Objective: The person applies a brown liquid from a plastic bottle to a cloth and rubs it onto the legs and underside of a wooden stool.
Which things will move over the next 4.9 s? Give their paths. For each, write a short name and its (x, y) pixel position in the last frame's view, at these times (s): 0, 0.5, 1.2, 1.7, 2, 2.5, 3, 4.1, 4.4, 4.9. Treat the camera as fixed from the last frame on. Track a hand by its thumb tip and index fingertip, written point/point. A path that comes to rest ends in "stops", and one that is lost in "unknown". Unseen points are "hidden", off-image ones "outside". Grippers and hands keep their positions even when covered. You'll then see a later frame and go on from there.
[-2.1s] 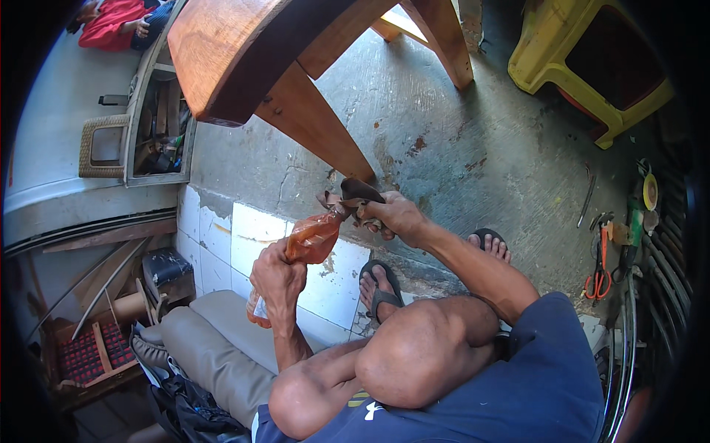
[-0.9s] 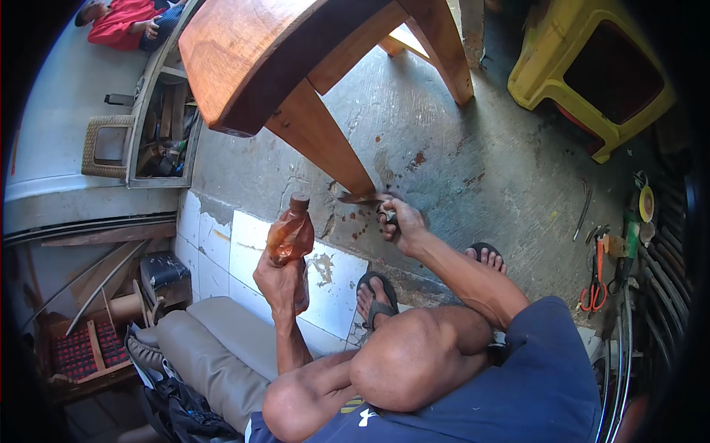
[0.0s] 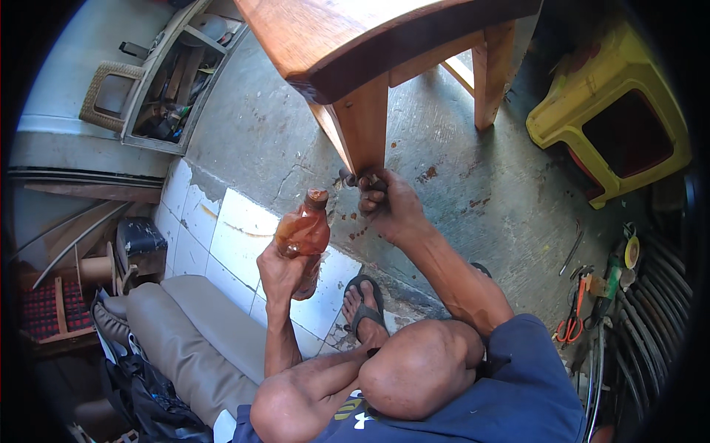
plastic bottle of brown liquid: (302, 239) (298, 238) (307, 243) (302, 246) (304, 248) (314, 238) (310, 245) (302, 234) (293, 240) (290, 252)
brown stained cloth: (366, 185) (391, 174) (380, 175) (384, 209) (380, 192) (403, 174) (378, 166) (393, 159) (357, 139) (357, 213)
left hand: (314, 251)/(297, 226) (310, 254)/(294, 230) (320, 257)/(304, 231) (313, 263)/(297, 235) (315, 266)/(298, 237) (317, 261)/(302, 232) (321, 260)/(307, 233) (311, 251)/(297, 228) (303, 257)/(288, 235) (303, 269)/(288, 246)
right hand: (376, 170)/(370, 171) (406, 179)/(399, 188) (389, 154)/(381, 161) (381, 198)/(380, 199) (379, 177)/(376, 185) (392, 183)/(388, 186) (376, 181)/(372, 189) (393, 184)/(393, 147) (367, 162)/(355, 134) (375, 218)/(353, 206)

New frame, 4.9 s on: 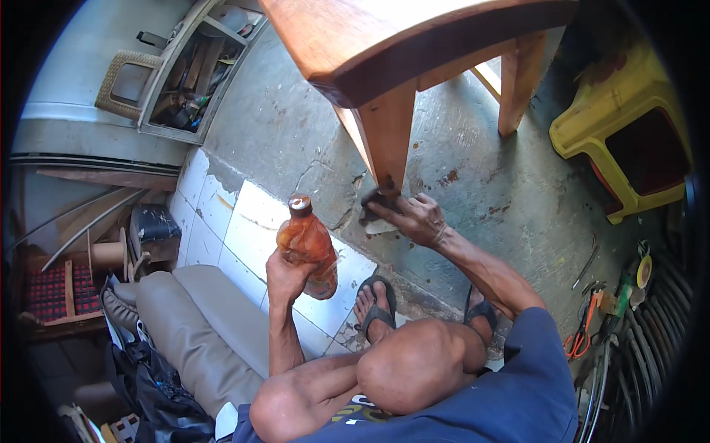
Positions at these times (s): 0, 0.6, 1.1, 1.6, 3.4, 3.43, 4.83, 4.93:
plastic bottle of brown liquid: (307, 247) (317, 236) (328, 225) (330, 245) (359, 246) (358, 243) (362, 240) (369, 241)
brown stained cloth: (378, 212) (371, 189) (557, 100) (482, 169) (435, 224) (437, 221) (544, 112) (536, 135)
left hand: (319, 265)/(305, 241) (327, 256)/(313, 228) (333, 245)/(322, 219) (342, 257)/(333, 228) (351, 242)/(354, 234) (351, 242)/(354, 232) (369, 256)/(366, 224) (371, 259)/(367, 228)
right hand: (396, 218)/(375, 204) (393, 202)/(366, 185) (526, 115)/(538, 90) (477, 180)/(476, 182) (427, 238)/(426, 243) (430, 236)/(429, 240) (523, 115)/(520, 118) (522, 130)/(518, 139)

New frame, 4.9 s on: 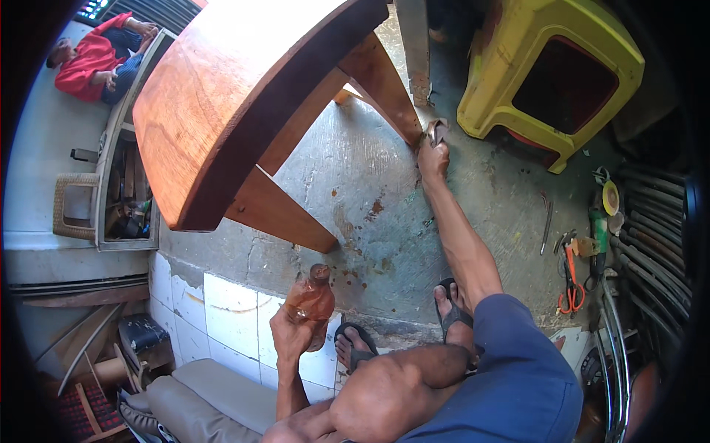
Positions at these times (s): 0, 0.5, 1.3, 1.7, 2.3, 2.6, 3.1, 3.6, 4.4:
plastic bottle of brown liquid: (312, 303) (313, 310) (309, 313) (318, 307) (319, 306) (320, 301) (316, 302) (333, 296) (337, 290)
brown stained cloth: (436, 133) (414, 119) (378, 147) (396, 157) (370, 115) (378, 107) (391, 131) (434, 85) (427, 133)
left hand: (320, 318)/(306, 293) (325, 320)/(310, 296) (317, 321)/(308, 295) (325, 320)/(312, 296) (328, 317)/(315, 292) (327, 314)/(316, 287) (326, 314)/(312, 288) (340, 311)/(333, 283) (340, 303)/(334, 279)
right hand: (419, 136)/(421, 145) (399, 128)/(397, 139) (367, 156)/(367, 143) (395, 145)/(396, 145) (371, 122)/(358, 109) (373, 109)/(363, 102) (396, 139)/(388, 135) (430, 103)/(424, 87) (429, 140)/(420, 131)

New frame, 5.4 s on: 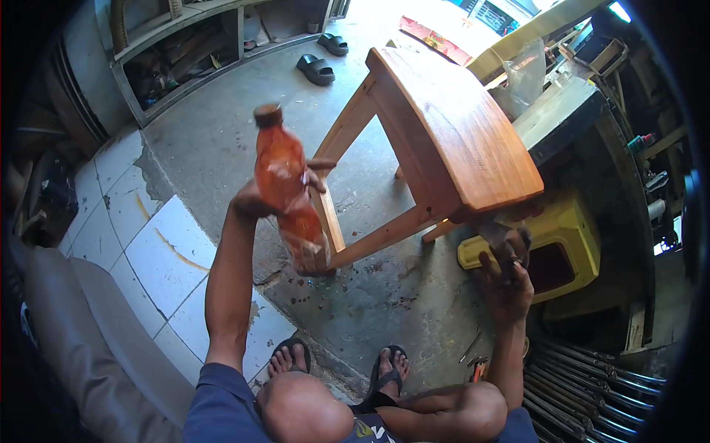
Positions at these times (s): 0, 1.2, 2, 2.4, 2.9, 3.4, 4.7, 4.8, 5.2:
plastic bottle of brown liquid: (287, 190) (256, 249) (316, 279) (302, 272) (307, 289) (298, 297) (329, 298) stops
brown stained cloth: (503, 241) (501, 140) (446, 246) (442, 292) (433, 298) (423, 297) (414, 299) stops
wooden stool: (422, 155) (378, 151) (423, 173) stops
left hand: (296, 197)/(315, 170) (268, 233)/(278, 214) (339, 289)/(339, 249) (319, 286)/(307, 259) (323, 297)/(308, 274) (311, 306)/(293, 276) (406, 308)/(408, 299) (407, 305)/(410, 299) (402, 307)/(407, 305)
right hand: (518, 266)/(508, 248) (495, 140)/(487, 135) (450, 260)/(450, 241) (449, 296)/(449, 284) (442, 299)/(439, 289) (434, 305)/(434, 285) (435, 312)/(448, 279) (426, 318)/(443, 280) (419, 320)/(431, 290)

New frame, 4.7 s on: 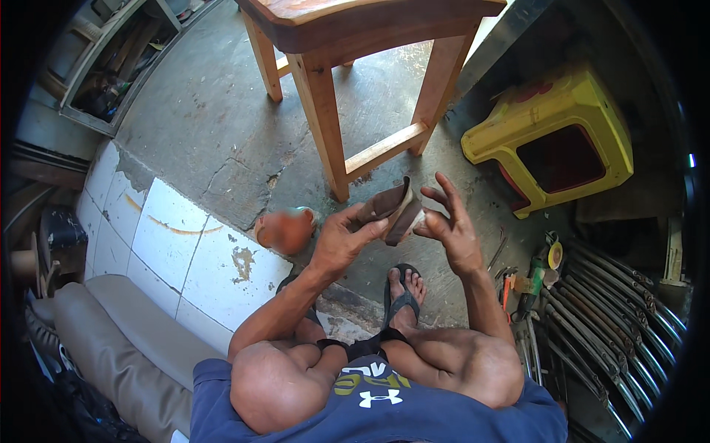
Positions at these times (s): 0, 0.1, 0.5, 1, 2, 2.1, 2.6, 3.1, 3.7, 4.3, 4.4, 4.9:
brown stained cloth: (393, 210) (395, 210) (394, 212) (419, 212) (403, 219) (401, 220) (395, 219) (391, 213) (389, 229) (381, 212) (374, 206) (365, 204)
left hand: (383, 224)/(387, 210) (381, 219)/(389, 210) (377, 223)/(389, 218) (376, 220)/(375, 207) (391, 214)/(399, 198) (388, 212)/(395, 200) (384, 219)/(382, 207) (386, 226)/(388, 203) (379, 224)/(375, 207) (370, 212)/(362, 198) (364, 208)/(355, 195) (355, 201)/(343, 192)
right hand: (419, 223)/(437, 178) (406, 233)/(431, 180) (406, 235)/(413, 196) (462, 206)/(452, 196) (431, 213)/(428, 199) (433, 210)/(432, 200) (408, 226)/(408, 213) (397, 235)/(400, 219) (410, 212)/(406, 206) (386, 231)/(381, 219) (387, 230)/(380, 220) (375, 237)/(379, 224)

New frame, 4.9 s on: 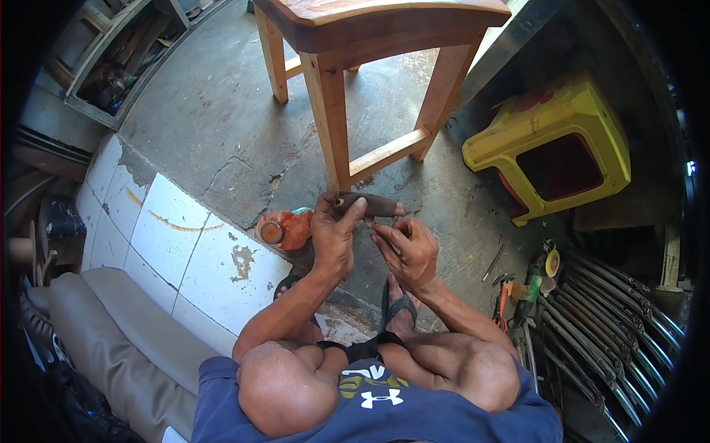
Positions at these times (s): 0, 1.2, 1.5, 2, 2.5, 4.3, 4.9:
plastic bottle of brown liquid: (286, 228) (286, 228) (286, 228) (286, 228) (286, 228) (313, 202) (321, 204)
brown stained cloth: (371, 206) (390, 235) (399, 226) (393, 227) (409, 208) (381, 196) (377, 194)
left hand: (361, 202)/(349, 193) (383, 229)/(377, 213) (394, 239)/(381, 205) (379, 238)/(377, 221) (402, 243)/(394, 207) (312, 221)/(300, 197) (319, 220)/(315, 199)
right hand: (379, 238)/(384, 226) (402, 223)/(404, 222) (405, 220)/(410, 223) (400, 235)/(404, 214) (414, 213)/(421, 197) (384, 194)/(381, 186) (381, 193)/(372, 183)

